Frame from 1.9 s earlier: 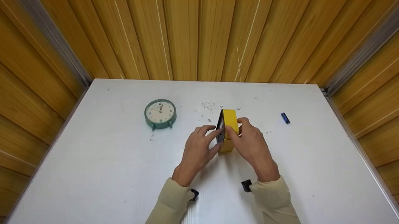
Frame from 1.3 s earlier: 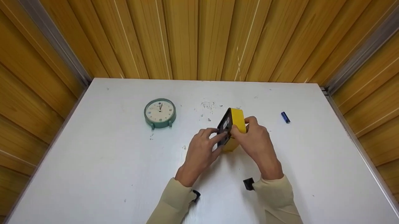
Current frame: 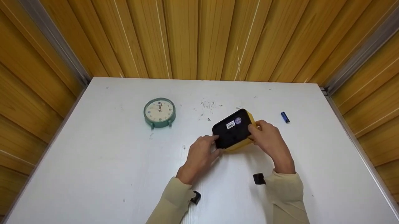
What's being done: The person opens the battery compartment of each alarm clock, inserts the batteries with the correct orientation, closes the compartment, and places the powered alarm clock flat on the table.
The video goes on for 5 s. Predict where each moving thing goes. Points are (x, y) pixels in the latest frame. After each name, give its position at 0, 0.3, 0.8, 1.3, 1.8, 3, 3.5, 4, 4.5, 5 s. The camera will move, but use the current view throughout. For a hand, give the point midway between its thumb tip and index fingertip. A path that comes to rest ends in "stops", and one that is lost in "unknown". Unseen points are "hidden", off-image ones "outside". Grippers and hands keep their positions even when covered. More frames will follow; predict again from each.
yellow rectangular alarm clock with black back: (234, 131) (233, 132) (229, 132) (226, 133) (225, 135) (218, 135) stops
left hand: (223, 145) (222, 146) (217, 145) (214, 145) (214, 145) (207, 143) (205, 142) (205, 141) (204, 135) (204, 134)
right hand: (254, 127) (254, 129) (251, 134) (250, 138) (248, 138) (238, 138) (238, 137) (239, 138) (228, 134) (221, 138)

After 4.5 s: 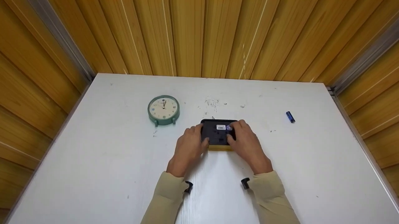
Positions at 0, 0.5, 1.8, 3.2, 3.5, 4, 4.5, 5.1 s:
right hand: (232, 133) (226, 137) (228, 139) (229, 139) (225, 138) (224, 137) (224, 136) (227, 139)

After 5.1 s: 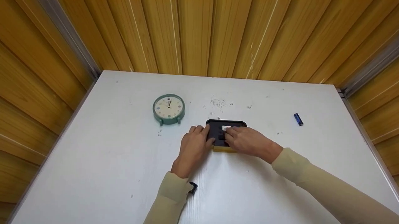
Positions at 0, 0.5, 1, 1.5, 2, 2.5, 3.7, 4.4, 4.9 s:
right hand: (232, 140) (234, 142) (231, 142) (230, 142) (231, 141) (234, 141) (233, 138) (235, 134) (243, 129)

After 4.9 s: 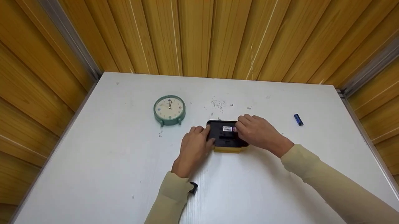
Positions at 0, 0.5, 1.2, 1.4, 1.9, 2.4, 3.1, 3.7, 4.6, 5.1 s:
small black battery cover: hidden (243, 119) (255, 112) (259, 112) (265, 111) (268, 113) (269, 116) (268, 118) (265, 121) (265, 122)
right hand: (243, 130) (252, 122) (265, 118) (269, 116) (275, 117) (278, 119) (278, 121) (278, 123) (276, 126) (275, 127)

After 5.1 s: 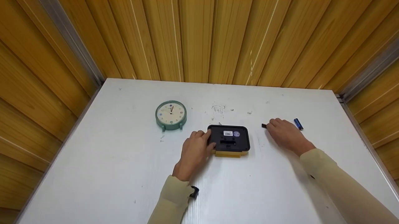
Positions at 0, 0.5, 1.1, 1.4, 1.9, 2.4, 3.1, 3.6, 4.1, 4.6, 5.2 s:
blue and black AA battery: (299, 124) (298, 123) (296, 122) (296, 121) (296, 122) (296, 121) (295, 120) (291, 120) (281, 118) (271, 117) (262, 120)
right hand: (275, 131) (283, 127) (297, 122) (300, 124) (303, 126) (302, 124) (297, 123) (295, 121) (285, 121) (275, 121) (266, 123)

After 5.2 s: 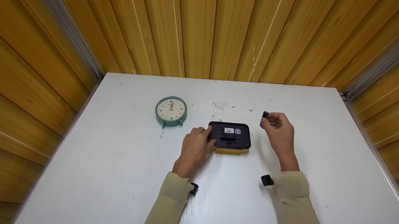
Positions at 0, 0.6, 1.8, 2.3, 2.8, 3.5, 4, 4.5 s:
blue and black AA battery: (264, 118) (257, 120) (247, 125) (244, 127) (238, 130) (236, 132) (233, 134) (231, 135)
right hand: (268, 120) (261, 121) (251, 123) (248, 125) (242, 129) (241, 129) (237, 132) (236, 133)

